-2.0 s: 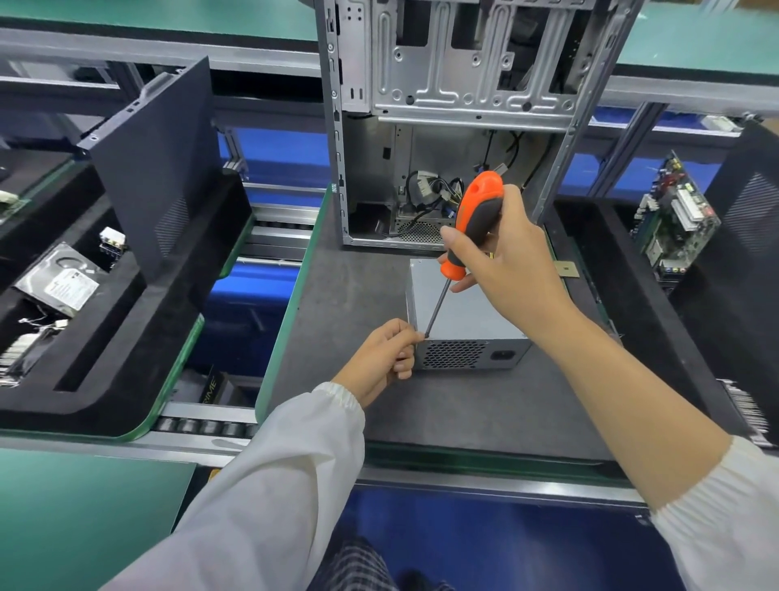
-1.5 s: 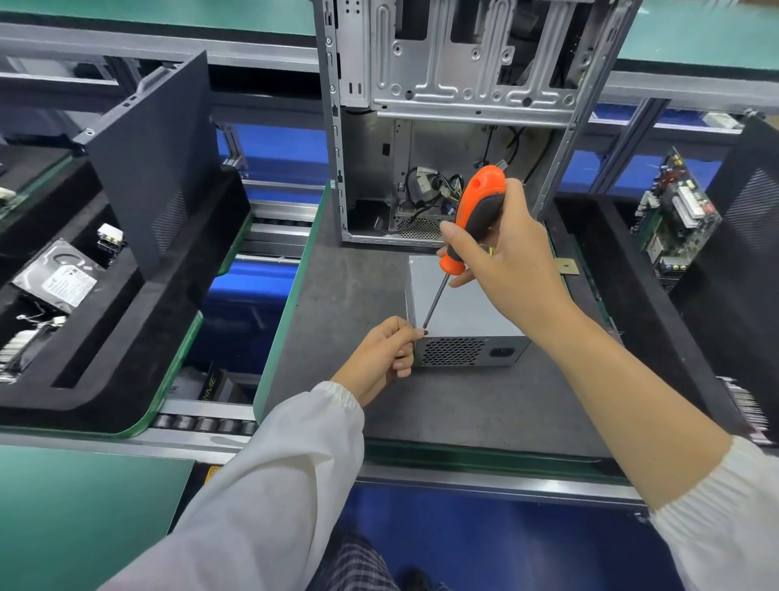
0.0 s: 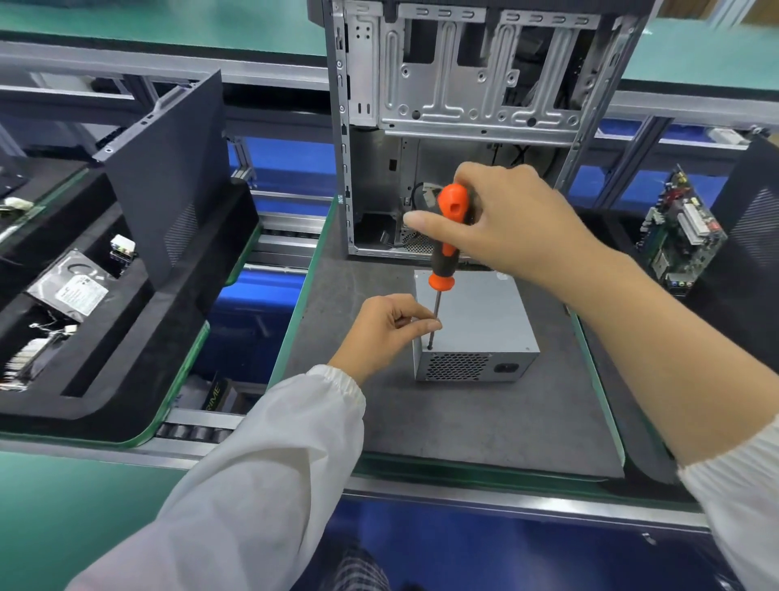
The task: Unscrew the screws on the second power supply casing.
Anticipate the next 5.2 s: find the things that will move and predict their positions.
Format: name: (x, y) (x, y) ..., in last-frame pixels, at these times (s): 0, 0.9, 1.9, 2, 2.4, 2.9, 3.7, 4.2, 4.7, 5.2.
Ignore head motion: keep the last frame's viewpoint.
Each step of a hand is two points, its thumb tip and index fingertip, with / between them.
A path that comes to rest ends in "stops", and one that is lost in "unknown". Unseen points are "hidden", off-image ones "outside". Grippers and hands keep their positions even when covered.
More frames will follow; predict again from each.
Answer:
orange and black screwdriver: (444, 260) (465, 271) (454, 263) (452, 264) (458, 268) (458, 267) (447, 268) (442, 264) (451, 266) (459, 267)
left hand: (435, 322)/(436, 320) (448, 315)/(452, 315) (456, 305)/(459, 305) (454, 307)/(453, 306) (456, 297)/(464, 296) (461, 295)/(457, 294) (453, 302)/(456, 297) (456, 295)/(465, 294) (446, 307)/(454, 304) (448, 293)/(460, 288)
right hand: (410, 215)/(465, 209) (420, 228)/(484, 227) (438, 261)/(422, 229) (406, 240)/(465, 226) (466, 261)/(442, 237) (477, 246)/(443, 242) (410, 247)/(470, 229) (444, 258)/(432, 240) (463, 261)/(434, 242) (471, 247)/(455, 243)

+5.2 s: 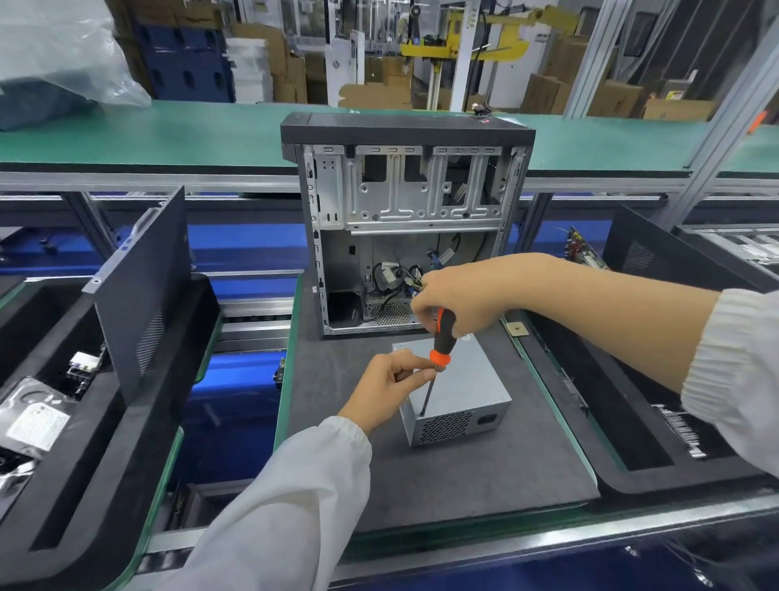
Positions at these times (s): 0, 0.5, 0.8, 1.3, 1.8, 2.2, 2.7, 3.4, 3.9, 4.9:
orange and black screwdriver: (442, 347) (438, 347) (437, 344) (450, 304) (541, 310) (548, 322) (550, 328) (539, 332) (519, 380) (526, 317)
grey power supply unit: (454, 396) (454, 396) (454, 396) (454, 396) (454, 396) (454, 396) (454, 396) (454, 396) (456, 387) (444, 378)
grey metal power supply cover: (454, 377) (454, 377) (454, 377) (454, 377) (454, 377) (454, 377) (454, 377) (454, 377) (456, 371) (446, 361)
left hand: (433, 367)/(441, 360) (434, 406)/(429, 393) (429, 414)/(422, 412) (440, 379)/(436, 389) (461, 361)/(470, 363) (511, 398)/(505, 393) (504, 396)/(501, 387) (394, 363)/(379, 366) (399, 365)/(402, 387) (493, 398)/(489, 380)
right hand: (449, 330)/(435, 328) (423, 327)/(436, 324) (445, 334)/(423, 332) (426, 272)/(449, 277) (528, 275)/(552, 292) (534, 290)/(558, 304) (538, 297)/(556, 310) (514, 331)/(528, 331) (499, 372)/(503, 366) (509, 294)/(530, 319)

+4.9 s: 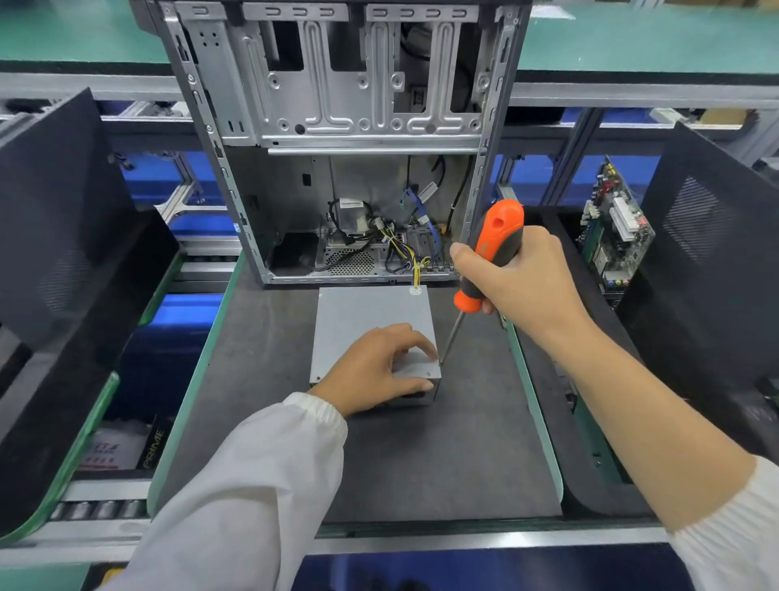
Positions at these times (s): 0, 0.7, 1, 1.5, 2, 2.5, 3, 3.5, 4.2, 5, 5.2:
orange and black screwdriver: (477, 280) (462, 287) (451, 287) (447, 292) (447, 294) (442, 297) (454, 297) (441, 299) (449, 295) stops
left hand: (435, 381)/(435, 357) (434, 379)/(429, 361) (437, 361)/(441, 354) (436, 356)/(437, 358) (446, 350)/(445, 349) (442, 344)/(455, 353) (455, 333)/(466, 328) (452, 331)/(457, 327) (442, 326)/(453, 319) (450, 325)/(455, 319) (445, 325)/(449, 318)
right hand: (456, 244)/(484, 284) (438, 253)/(471, 286) (422, 269)/(459, 296) (403, 231)/(467, 237) (444, 282)/(411, 263) (450, 266)/(420, 258) (433, 274)/(437, 257) (401, 261)/(443, 253) (457, 281)/(414, 270) (424, 264)/(455, 259) (456, 296)/(417, 269)

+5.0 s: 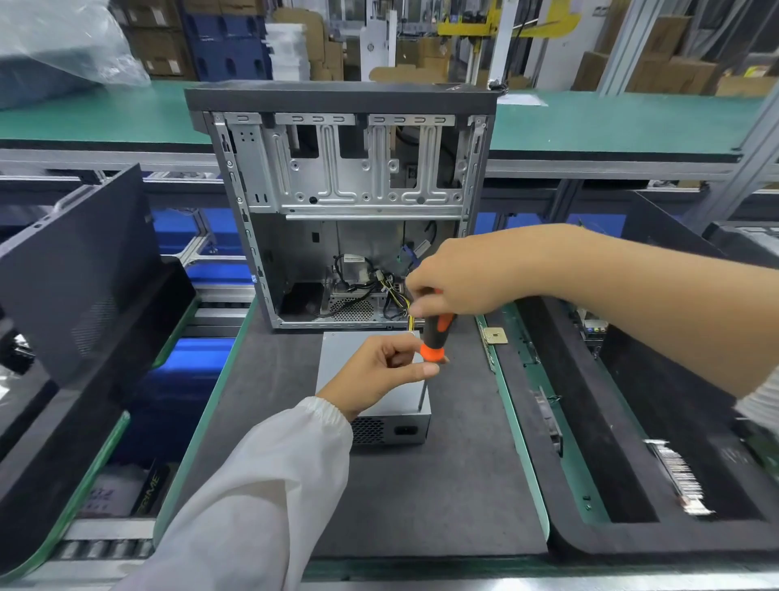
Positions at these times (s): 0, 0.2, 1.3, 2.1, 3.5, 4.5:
orange and black screwdriver: (433, 341) (433, 339) (431, 339) (435, 338) (402, 379) (363, 361)
left hand: (436, 364)/(440, 360) (431, 365)/(435, 358) (435, 367)/(436, 362) (427, 377)/(430, 365) (250, 417)/(268, 410) (282, 474)/(306, 414)
right hand: (411, 312)/(437, 308) (436, 338)/(405, 316) (429, 334)/(410, 313) (422, 314)/(430, 312) (410, 403)/(399, 381) (367, 383)/(359, 367)

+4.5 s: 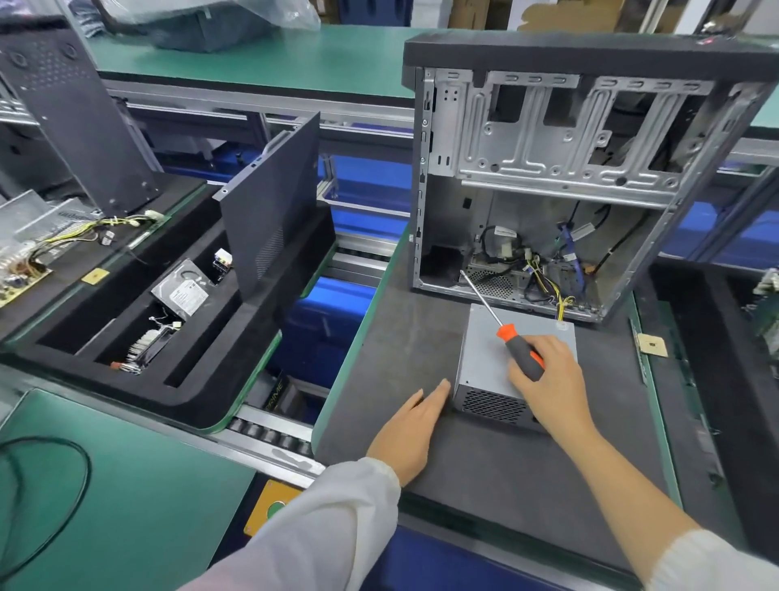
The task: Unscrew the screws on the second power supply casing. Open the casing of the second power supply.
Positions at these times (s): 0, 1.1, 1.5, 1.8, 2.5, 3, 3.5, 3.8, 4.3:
orange and black screwdriver: (515, 342) (608, 371) (620, 369) (638, 366) (699, 335) (593, 322) (496, 309) (505, 314) (639, 408)
grey power supply unit: (511, 372) (525, 370) (543, 376) (556, 373) stops
grey metal power supply cover: (511, 351) (525, 354) (544, 356) (560, 350) (578, 310) (480, 305) (425, 313) (430, 315) (439, 320)
left hand: (414, 423)/(444, 377) (487, 346)/(488, 324) (509, 339)/(503, 323) (524, 341)/(515, 318) (516, 314)/(529, 251) (426, 268)/(440, 240) (378, 333)/(379, 290) (380, 332)/(387, 290) (513, 387)/(512, 372)
right hand: (514, 365)/(511, 348) (578, 372)/(587, 372) (594, 379)/(614, 395) (611, 372)/(624, 381) (654, 321)/(650, 324) (560, 332)/(554, 302) (474, 314)/(470, 304) (485, 324)/(480, 319) (600, 412)/(607, 416)

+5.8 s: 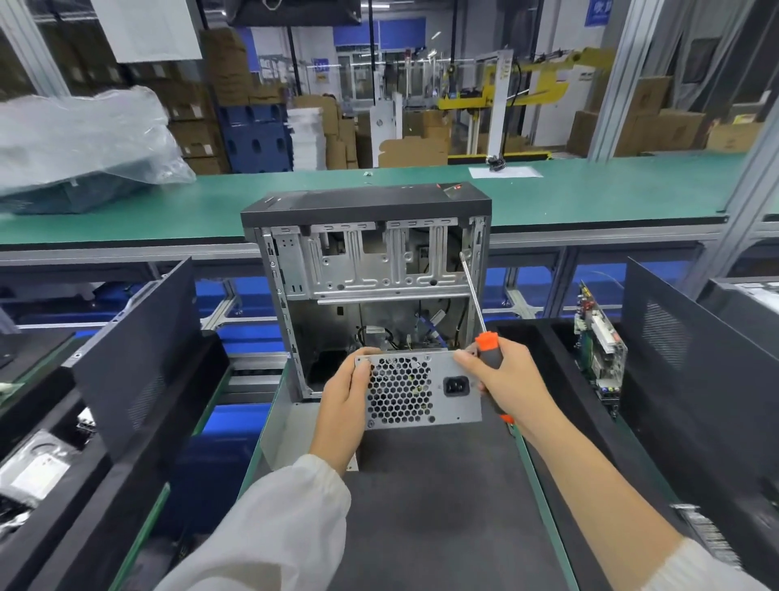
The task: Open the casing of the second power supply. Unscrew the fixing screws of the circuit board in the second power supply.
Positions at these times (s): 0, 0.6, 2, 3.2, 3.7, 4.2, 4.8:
orange and black screwdriver: (489, 349) (515, 408) (459, 379) (432, 366) (431, 358) (414, 349) (401, 346)
grey power supply unit: (420, 389) (456, 460) (454, 460) (455, 463) (455, 460) (452, 452) (453, 451)
left hand: (360, 358)/(388, 357) (402, 426)/(423, 435) (415, 414)/(427, 418) (407, 429)/(427, 421) (409, 426)/(428, 419) (409, 416)/(416, 404) (408, 414)/(408, 410)
right hand: (458, 353)/(466, 362) (485, 417)/(501, 428) (462, 383)/(465, 368) (413, 341)/(441, 340) (409, 333)/(442, 329) (404, 332)/(410, 315) (380, 313)/(408, 315)

